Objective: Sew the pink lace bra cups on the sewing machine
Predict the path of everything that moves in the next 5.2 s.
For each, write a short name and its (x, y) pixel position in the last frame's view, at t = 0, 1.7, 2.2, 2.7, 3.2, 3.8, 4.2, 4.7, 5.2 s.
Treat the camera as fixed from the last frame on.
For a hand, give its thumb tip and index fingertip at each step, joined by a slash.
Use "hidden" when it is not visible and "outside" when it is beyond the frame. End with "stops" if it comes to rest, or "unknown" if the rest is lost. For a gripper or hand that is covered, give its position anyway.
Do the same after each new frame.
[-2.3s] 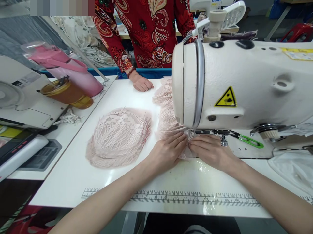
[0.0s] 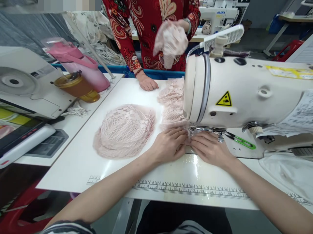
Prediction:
pink lace bra cup: (181, 133) (184, 130) (185, 131) (183, 131) (184, 129) (181, 130) (184, 132) (180, 129) (177, 128)
left hand: (185, 143)/(189, 137) (192, 118)/(187, 105) (192, 118)/(187, 105) (188, 112)/(186, 104) (180, 102)/(182, 105) (175, 147)/(176, 146) (183, 136)/(186, 139) (183, 137)/(184, 141) (183, 139)/(192, 136)

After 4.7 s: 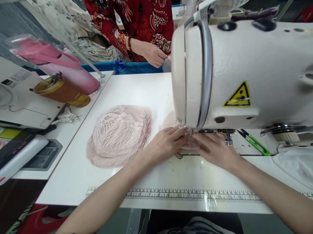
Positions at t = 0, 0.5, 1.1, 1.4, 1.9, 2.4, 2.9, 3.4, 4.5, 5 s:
pink lace bra cup: (179, 129) (177, 128) (175, 127) (175, 126) (174, 125) stops
left hand: (183, 139)/(185, 142) (184, 141)/(194, 135) (184, 141)/(194, 135) (187, 140)/(194, 134) (185, 141)/(193, 134) (187, 142)/(193, 135) (188, 142)/(194, 137) (187, 142)/(189, 141) (188, 148)/(197, 138) (185, 147)/(194, 137)
right hand: (198, 143)/(193, 137) (198, 144)/(189, 143) (195, 146)/(188, 145) (196, 146)/(186, 143) (202, 140)/(195, 142) (203, 137)/(195, 136) (204, 135)/(198, 137) (202, 138)/(198, 140) (198, 146)/(192, 149) (196, 145)/(191, 150)

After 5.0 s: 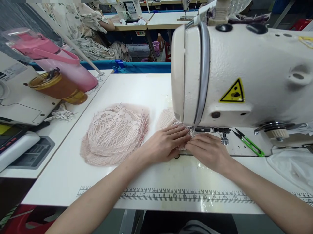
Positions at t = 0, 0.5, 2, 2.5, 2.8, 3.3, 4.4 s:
pink lace bra cup: (172, 122) (172, 122) (169, 121) (168, 120) (167, 120) (166, 119) (165, 116)
left hand: (181, 147)/(191, 137) (183, 145)/(190, 134) (180, 143)/(190, 137) (179, 139)/(187, 135) (181, 140)/(187, 134) (184, 142)/(188, 133) (186, 137)/(186, 128)
right hand: (193, 145)/(188, 150) (194, 142)/(188, 146) (197, 142)/(193, 140) (194, 144)/(189, 137) (194, 143)/(190, 135) (193, 143)/(190, 134) (196, 138)/(195, 131)

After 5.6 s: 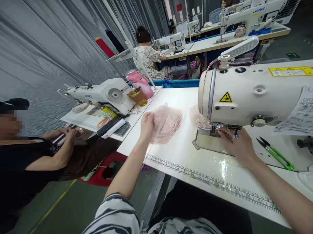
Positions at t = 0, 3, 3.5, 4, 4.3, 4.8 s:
pink lace bra cup: (161, 122) (209, 151) (200, 147) (198, 144) stops
right hand: (221, 131)/(220, 133) (221, 134)/(217, 133) (223, 136)/(216, 135) (222, 138)/(215, 138) stops

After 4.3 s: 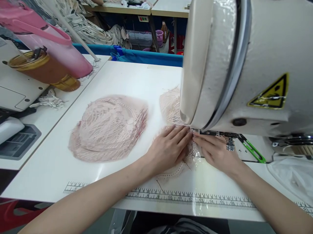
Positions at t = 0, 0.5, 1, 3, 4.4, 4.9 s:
pink lace bra cup: (176, 154) (177, 152) (176, 151) (180, 145) (175, 136) (176, 134)
left hand: (187, 147)/(192, 136) (187, 143)/(191, 135) (188, 143)/(193, 133) (187, 146)/(188, 146) (179, 142)/(192, 135) (182, 143)/(190, 134)
right hand: (204, 143)/(193, 140) (204, 142)/(194, 139) (204, 142)/(194, 138) (196, 148)/(192, 151) (193, 147)/(186, 149) (195, 146)/(187, 146)

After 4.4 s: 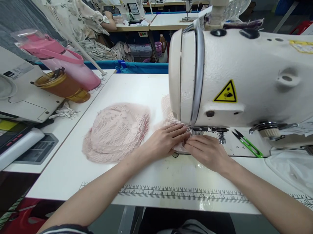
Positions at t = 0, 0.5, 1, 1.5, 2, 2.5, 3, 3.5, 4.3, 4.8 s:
pink lace bra cup: (175, 136) (175, 135) (174, 134) (175, 134) (175, 133) (174, 132) (173, 130) stops
left hand: (178, 141)/(190, 134) (182, 142)/(189, 133) (183, 144)/(189, 133) (184, 145)/(189, 132) (182, 146)/(190, 138) (182, 143)/(188, 136) (183, 143)/(188, 134) (181, 144)/(187, 133) (184, 144)/(188, 134) (185, 142)/(188, 137)
right hand: (192, 146)/(186, 148) (194, 144)/(186, 145) (198, 140)/(192, 142) (201, 138)/(196, 138) (197, 138)/(193, 139) (194, 140)/(188, 142) (195, 141)/(187, 143) (195, 139)/(189, 141) (200, 135)/(191, 135) (197, 135)/(195, 136)

